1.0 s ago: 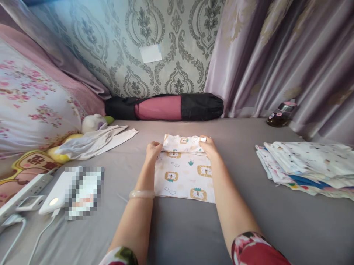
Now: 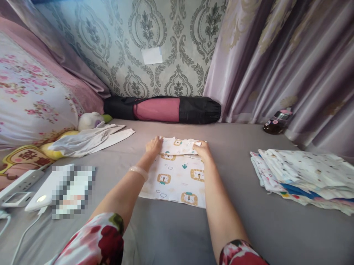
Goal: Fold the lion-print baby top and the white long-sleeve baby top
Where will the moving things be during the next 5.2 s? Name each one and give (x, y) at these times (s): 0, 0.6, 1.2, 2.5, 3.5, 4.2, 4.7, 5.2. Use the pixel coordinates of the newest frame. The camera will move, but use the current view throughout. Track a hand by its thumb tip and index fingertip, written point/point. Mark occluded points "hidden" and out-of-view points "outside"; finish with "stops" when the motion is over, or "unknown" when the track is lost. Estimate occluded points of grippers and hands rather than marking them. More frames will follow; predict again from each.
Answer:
left hand: (162, 139)/(159, 142) (160, 139)/(158, 142) (156, 144)/(157, 142) (176, 146)/(171, 140) (171, 151)/(167, 143) (164, 168)/(160, 159) (156, 165)/(156, 162) (149, 163)/(151, 161)

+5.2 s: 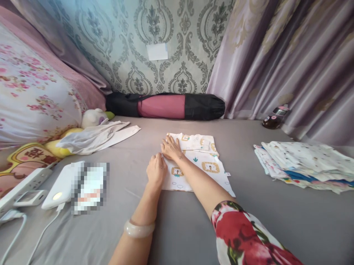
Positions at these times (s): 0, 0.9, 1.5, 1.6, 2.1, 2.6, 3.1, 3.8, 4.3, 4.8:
lion-print baby top: (191, 163) (189, 162) (189, 162) (190, 162) (190, 162) (191, 163) (192, 162) (193, 152) (191, 146) (190, 144)
left hand: (162, 158)/(162, 156) (162, 159)/(158, 158) (165, 164)/(160, 167) (165, 165)/(160, 168) (165, 165)/(159, 163) (169, 169)/(169, 169) (163, 161)/(163, 161) (164, 156)/(164, 150) (169, 138)/(167, 139) (167, 133)/(168, 134)
right hand: (162, 144)/(162, 139) (204, 157)/(198, 154) (214, 157)/(217, 160) (214, 157)/(217, 159) (221, 159)/(218, 153) (222, 183)/(218, 176) (227, 185)/(221, 186) (226, 167)/(222, 161) (219, 140)/(215, 143) (216, 135)/(215, 138)

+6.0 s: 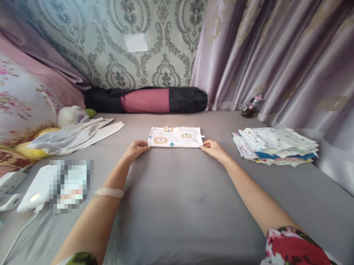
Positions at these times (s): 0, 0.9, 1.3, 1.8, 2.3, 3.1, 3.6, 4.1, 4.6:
left hand: (152, 147)/(149, 146) (147, 147)/(146, 147) (158, 137)/(159, 133) (173, 136)/(174, 130) (169, 134)/(167, 129) (162, 133)/(158, 129) (159, 134)/(157, 130) (166, 135)/(163, 130) (171, 134)/(168, 129)
right hand: (200, 146)/(201, 146) (202, 149)/(204, 150) (194, 134)/(191, 133) (176, 136)/(174, 129) (180, 135)/(183, 128) (192, 132)/(197, 129) (192, 132)/(197, 128) (185, 134)/(187, 128) (181, 133)/(182, 128)

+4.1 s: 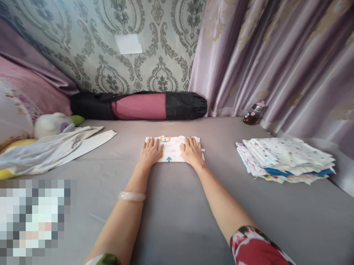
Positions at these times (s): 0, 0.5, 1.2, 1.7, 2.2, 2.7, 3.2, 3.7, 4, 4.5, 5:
left hand: (162, 146)/(159, 140) (167, 145)/(164, 139) (171, 147)/(172, 142) (158, 144)/(163, 139) (143, 141)/(146, 139) (137, 138)/(140, 137) (131, 139)/(132, 139) (130, 140)/(131, 139) (135, 137)/(136, 136) (148, 146)/(153, 139) (159, 145)/(163, 143)
right hand: (183, 144)/(185, 138) (178, 144)/(179, 137) (175, 146)/(175, 139) (173, 147)/(173, 140) (162, 146)/(165, 138) (153, 144)/(157, 138) (149, 144)/(154, 138) (141, 146)/(145, 139) (142, 147)/(146, 139) (151, 148)/(153, 141) (161, 147)/(161, 139)

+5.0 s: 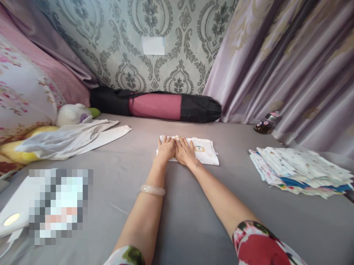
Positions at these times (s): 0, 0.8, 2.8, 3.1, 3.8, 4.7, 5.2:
lion-print baby top: (186, 150) (186, 150) (187, 150) (186, 150) (187, 147) (191, 165) (189, 170)
left hand: (173, 144)/(177, 143) (180, 146)/(177, 140) (171, 140)/(171, 138) unknown
right hand: (176, 146)/(175, 139) (183, 146)/(183, 139) (203, 144)/(201, 141) (203, 146)/(201, 141) (211, 142)/(207, 138) (224, 174)/(214, 169) (227, 186)/(213, 181)

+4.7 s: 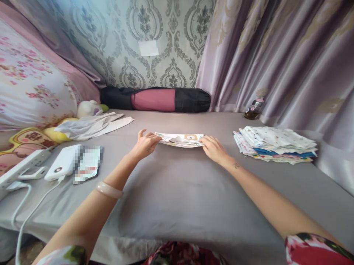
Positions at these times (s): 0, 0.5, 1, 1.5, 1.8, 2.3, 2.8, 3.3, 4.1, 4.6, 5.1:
left hand: (156, 141)/(163, 140) (153, 152)/(160, 152) (177, 143)/(178, 138) (178, 143)/(178, 138) (178, 141)/(177, 137) (167, 140)/(165, 137) (164, 140)/(162, 136) (170, 141)/(168, 137) (178, 145)/(177, 141) (155, 134)/(157, 137) (149, 135)/(152, 137)
right hand: (205, 146)/(199, 143) (208, 155)/(198, 153) (181, 142)/(179, 137) (180, 143)/(179, 137) (182, 141)/(181, 137) (191, 141)/(194, 136) (194, 140)/(196, 135) (188, 141)/(189, 137) (183, 142)/(184, 137) (172, 141)/(174, 136) (166, 140)/(167, 136)

